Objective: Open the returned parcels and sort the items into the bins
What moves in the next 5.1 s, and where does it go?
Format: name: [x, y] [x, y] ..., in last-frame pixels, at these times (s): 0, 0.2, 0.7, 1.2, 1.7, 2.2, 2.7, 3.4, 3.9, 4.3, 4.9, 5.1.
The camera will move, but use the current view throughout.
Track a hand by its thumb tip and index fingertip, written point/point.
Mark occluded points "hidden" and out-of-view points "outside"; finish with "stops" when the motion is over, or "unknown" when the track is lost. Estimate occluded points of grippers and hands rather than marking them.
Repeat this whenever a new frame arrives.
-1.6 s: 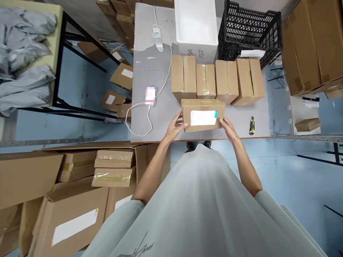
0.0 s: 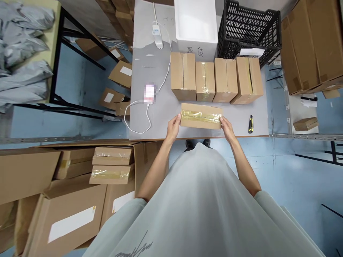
yellow and black utility knife: [251, 124] [251, 124] [251, 124] [251, 124] [251, 124] [251, 124] [251, 124] [251, 124] [251, 124] [251, 124] [249, 123] [238, 121]
right hand: [220, 117]/[216, 114] [219, 118]/[216, 114] [222, 117]/[218, 118] [222, 119]/[218, 122] [218, 118]/[220, 110] [205, 126]/[212, 112] [224, 119]/[220, 119] [204, 122]/[209, 113] [206, 126]/[208, 118] [243, 120]/[245, 118] [247, 125]/[249, 123] [235, 121]/[238, 119]

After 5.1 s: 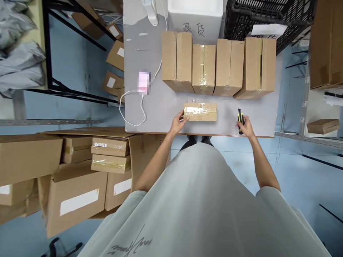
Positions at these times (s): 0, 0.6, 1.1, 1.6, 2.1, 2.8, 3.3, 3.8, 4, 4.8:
yellow and black utility knife: [240, 121] [199, 113] [198, 112] [194, 111] [193, 110] [226, 113] [230, 110] [217, 105] [223, 110] [216, 116]
left hand: [190, 117]/[187, 109] [191, 114]/[189, 106] [190, 115]/[189, 108] [191, 114]/[187, 105] [189, 115]/[189, 103] [189, 115]/[188, 103] [189, 115]/[185, 103] [191, 115]/[188, 105] [205, 123]/[210, 104] [203, 122]/[203, 102]
right hand: [236, 120]/[240, 118] [199, 115]/[198, 111] [197, 115]/[199, 111] [193, 114]/[196, 111] [193, 112]/[196, 110] [226, 115]/[226, 114] [230, 114]/[229, 110] [214, 106]/[214, 104] [220, 112]/[219, 112] [216, 118]/[214, 114]

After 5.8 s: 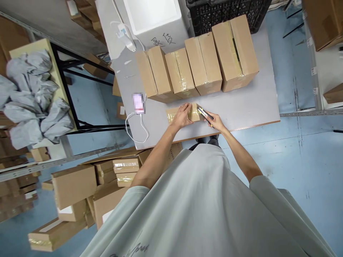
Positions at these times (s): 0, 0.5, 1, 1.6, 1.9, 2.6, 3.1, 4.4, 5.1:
small taped cardboard parcel with white label: [184, 114] [185, 115] [181, 117] [181, 122] [179, 118] [179, 117] [179, 117] [190, 117] [189, 117]
yellow and black utility knife: [205, 114] [208, 122] [203, 121] [201, 119] [203, 119] [197, 116] [196, 115] [202, 107] [194, 107]
left hand: [195, 124]/[193, 105] [194, 124]/[192, 105] [187, 120]/[171, 108] [183, 129]/[188, 117] [182, 128]/[175, 109] [182, 128]/[175, 109] [182, 129]/[175, 109] [191, 128]/[191, 111] [179, 127]/[183, 122]
right hand: [203, 115]/[202, 111] [207, 123]/[206, 119] [202, 120]/[202, 117] [201, 117]/[203, 114] [203, 117]/[204, 114] [197, 116]/[197, 112] [196, 115]/[196, 112] [206, 114]/[203, 109] [198, 118]/[199, 107]

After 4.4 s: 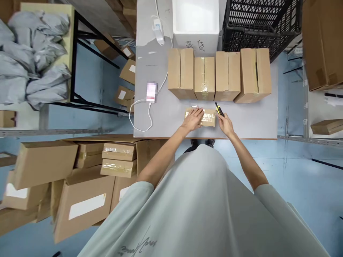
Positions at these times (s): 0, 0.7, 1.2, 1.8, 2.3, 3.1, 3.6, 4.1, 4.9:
yellow and black utility knife: [219, 110] [211, 108] [210, 108] [225, 117] [233, 120] stops
left hand: [199, 128]/[204, 113] [189, 125]/[193, 120] [189, 123]/[194, 118] [188, 119]/[186, 115] [187, 115]/[186, 111] [196, 127]/[200, 122] [199, 132]/[199, 126] [177, 123]/[183, 120] [193, 124]/[184, 111]
right hand: [218, 118]/[215, 113] [209, 120]/[211, 111] [210, 115]/[212, 112] [225, 117]/[223, 117] [230, 120]/[232, 117] [217, 117]/[215, 113] [205, 111]/[201, 101] [216, 102]/[215, 110] [207, 111]/[210, 105]

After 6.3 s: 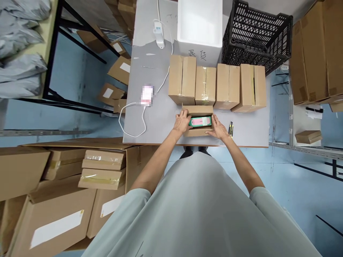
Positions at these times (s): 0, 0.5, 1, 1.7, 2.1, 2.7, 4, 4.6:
small taped cardboard parcel with white label: [198, 121] [197, 123] [197, 126] [241, 125] [252, 130] [254, 128] stops
green and pink product box: [200, 121] [201, 121] [197, 117] [201, 113] [231, 119] [247, 129] [196, 139] [190, 140]
left hand: [191, 126]/[192, 119] [191, 128]/[194, 121] [182, 125]/[186, 113] [188, 125]/[181, 112] [207, 127]/[204, 113] [216, 134]/[212, 125] [202, 142]/[192, 123] [195, 142]/[188, 122]
right hand: [205, 132]/[211, 115] [204, 133]/[210, 116] [210, 127]/[214, 117] [254, 133]/[252, 130] [262, 140]/[262, 139] [226, 128]/[231, 113] [213, 130]/[208, 129] [199, 133]/[202, 124]

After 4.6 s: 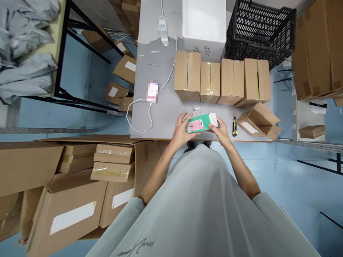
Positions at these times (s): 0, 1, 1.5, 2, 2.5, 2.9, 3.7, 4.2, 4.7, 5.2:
green and pink product box: [202, 124] [200, 126] [197, 124] [197, 125] [199, 126] [201, 125] [199, 127] [198, 126] [190, 120] [191, 120]
pale green cylindrical bottle: hidden hidden hidden hidden hidden hidden [214, 126] [216, 123] [224, 118] [218, 119]
left hand: [201, 134]/[194, 114] [191, 132]/[193, 118] [192, 133]/[191, 119] [192, 135]/[191, 120] [191, 133]/[193, 120] [194, 133]/[196, 119] [193, 134]/[196, 121] [191, 134]/[192, 120] [188, 130]/[181, 120] [207, 125]/[206, 115]
right hand: [206, 124]/[208, 117] [217, 126]/[216, 117] [216, 126]/[209, 122] [211, 127]/[210, 120] [211, 129]/[214, 124] [213, 128]/[218, 125] [214, 126]/[220, 125] [220, 122]/[226, 120] [238, 115]/[238, 115] [233, 113]/[233, 115]

